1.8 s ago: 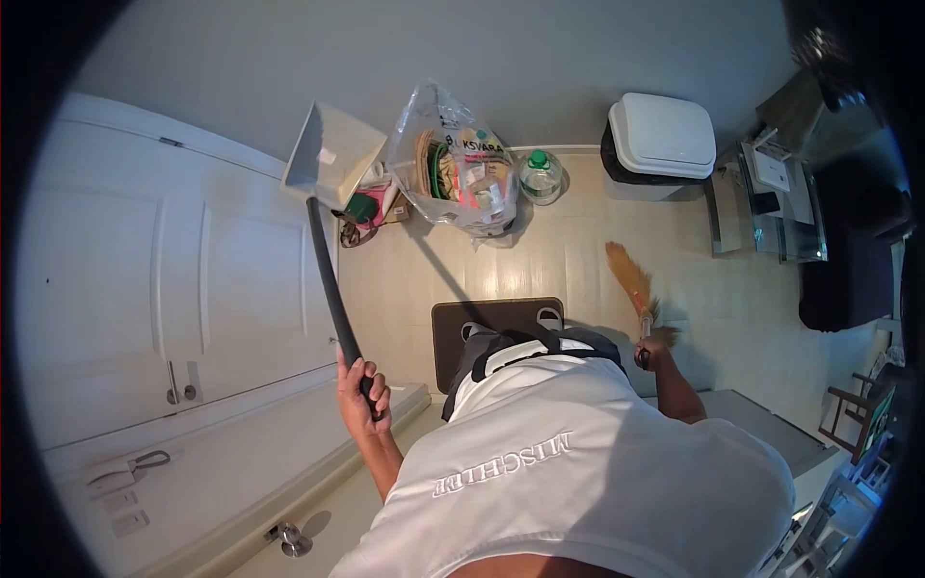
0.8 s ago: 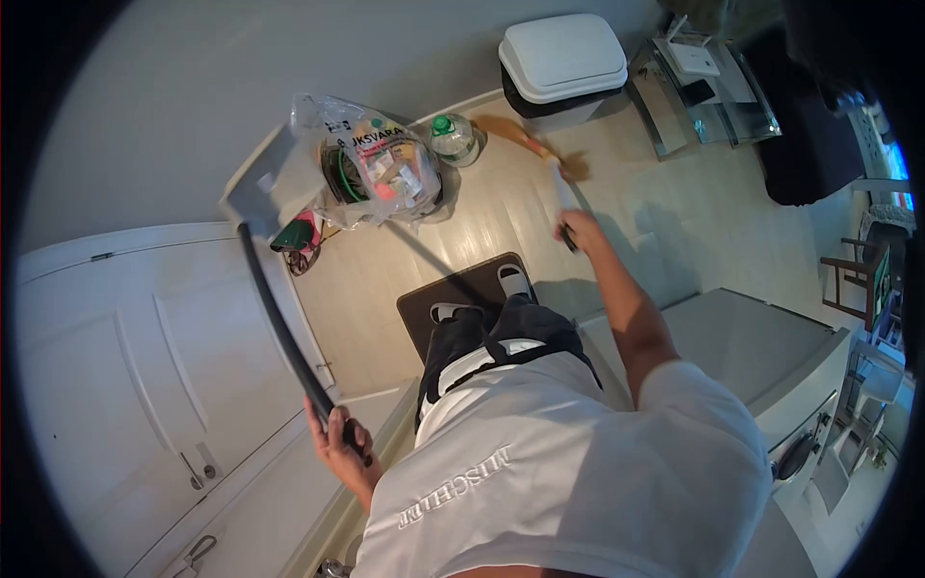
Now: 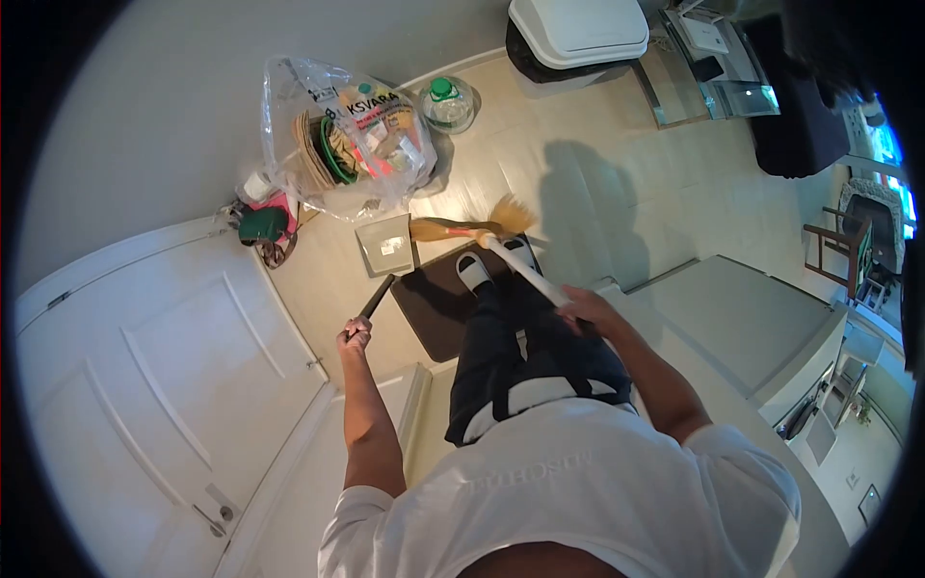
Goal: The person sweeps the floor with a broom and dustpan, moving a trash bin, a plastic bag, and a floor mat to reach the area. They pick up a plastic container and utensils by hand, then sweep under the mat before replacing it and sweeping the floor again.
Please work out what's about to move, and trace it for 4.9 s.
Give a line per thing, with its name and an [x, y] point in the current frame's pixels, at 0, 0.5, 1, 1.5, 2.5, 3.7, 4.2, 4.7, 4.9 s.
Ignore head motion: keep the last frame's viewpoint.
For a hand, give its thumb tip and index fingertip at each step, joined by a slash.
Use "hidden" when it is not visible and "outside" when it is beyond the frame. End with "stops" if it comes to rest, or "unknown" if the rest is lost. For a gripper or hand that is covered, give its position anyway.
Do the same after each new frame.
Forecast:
straw broom with white handle: [488, 241] [575, 173] [509, 64] [492, 42] [566, 96] [604, 175] [464, 164] [497, 151] [473, 131]
clear IKEA plastic bag of recyclables: [354, 142] [354, 142] [354, 142] [354, 142] [354, 142] [354, 142] [359, 129] [325, 137] [281, 163]
clear plastic jug with green cap: [448, 104] [448, 104] [448, 104] [459, 129] [454, 78] [468, 79] stops
left hand: [346, 324]/[345, 329] [365, 325]/[370, 308] [447, 96]/[451, 99] [455, 118]/[460, 122] [448, 60]/[453, 65] [401, 106]/[364, 82] [379, 175]/[377, 178] [249, 166]/[257, 164] [158, 222]/[168, 214]
right hand: [561, 313]/[561, 288] [587, 247]/[591, 245] [544, 140]/[550, 135] [540, 111]/[544, 103] [602, 178]/[608, 170] [604, 225]/[607, 230] [519, 253]/[522, 244] [540, 242]/[541, 234] [537, 218]/[540, 206]

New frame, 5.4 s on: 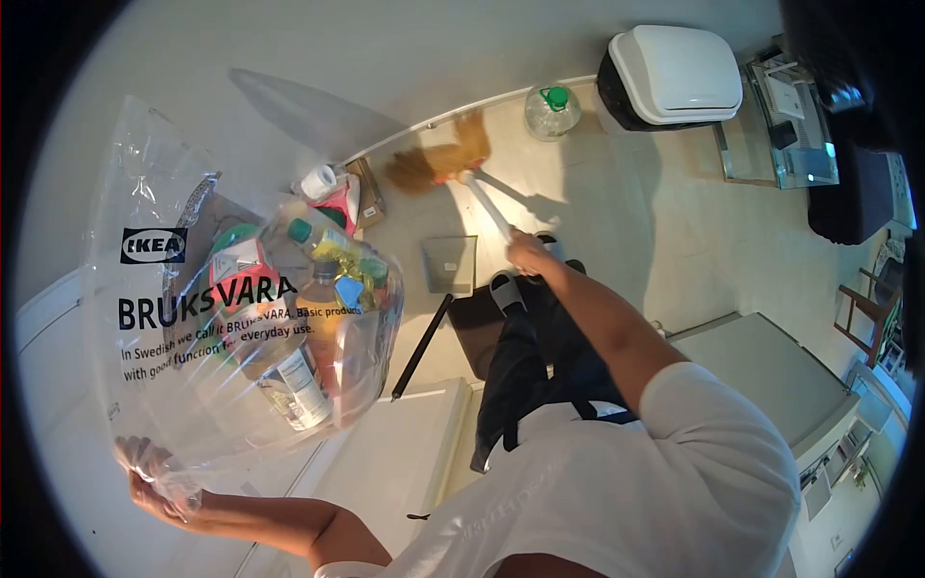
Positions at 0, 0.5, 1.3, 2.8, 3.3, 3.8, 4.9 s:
straw broom with white handle: [462, 173] [413, 204] [432, 179] [545, 309] [628, 405] [551, 338] [479, 390]
gray dustpan with long black handle: [449, 282] [449, 282] [449, 282] [449, 282] [440, 301] [424, 307] [419, 310]
clear IKEA plastic bag of recyclables: [253, 303] [245, 301] [236, 287] [377, 152] stops
left hand: [133, 456]/[128, 441] [137, 443]/[134, 428] [124, 402]/[121, 376] [343, 339]/[332, 330] [392, 391]/[401, 394] [369, 381]/[372, 385] [360, 392]/[364, 393]
right hand: [517, 250]/[516, 232] [492, 262]/[486, 242] [513, 267]/[512, 244] [541, 399]/[541, 395] [597, 455]/[599, 454] [527, 429]/[548, 409] [525, 496]/[539, 470]

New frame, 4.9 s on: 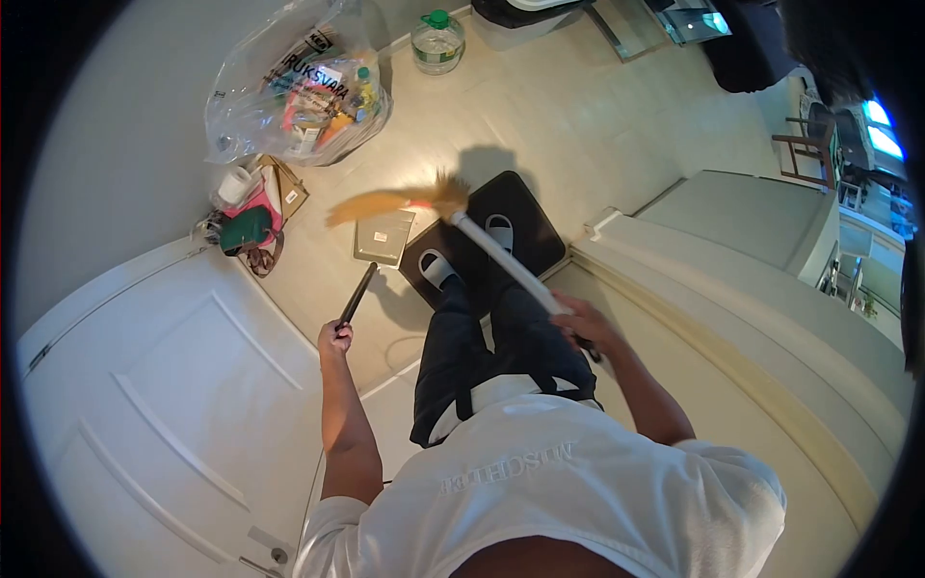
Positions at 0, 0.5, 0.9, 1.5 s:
straw broom with white handle: [455, 214] [510, 176] [415, 208] [436, 206]
gray dustpan with long black handle: [379, 253] [364, 264] [363, 261] [362, 279]
left hand: [338, 318]/[342, 318] [325, 326]/[327, 329] [323, 316]/[324, 318] [326, 368]/[328, 370]
right hand: [557, 322]/[557, 292] [523, 256]/[525, 256] [444, 304]/[445, 298] [515, 307]/[515, 292]

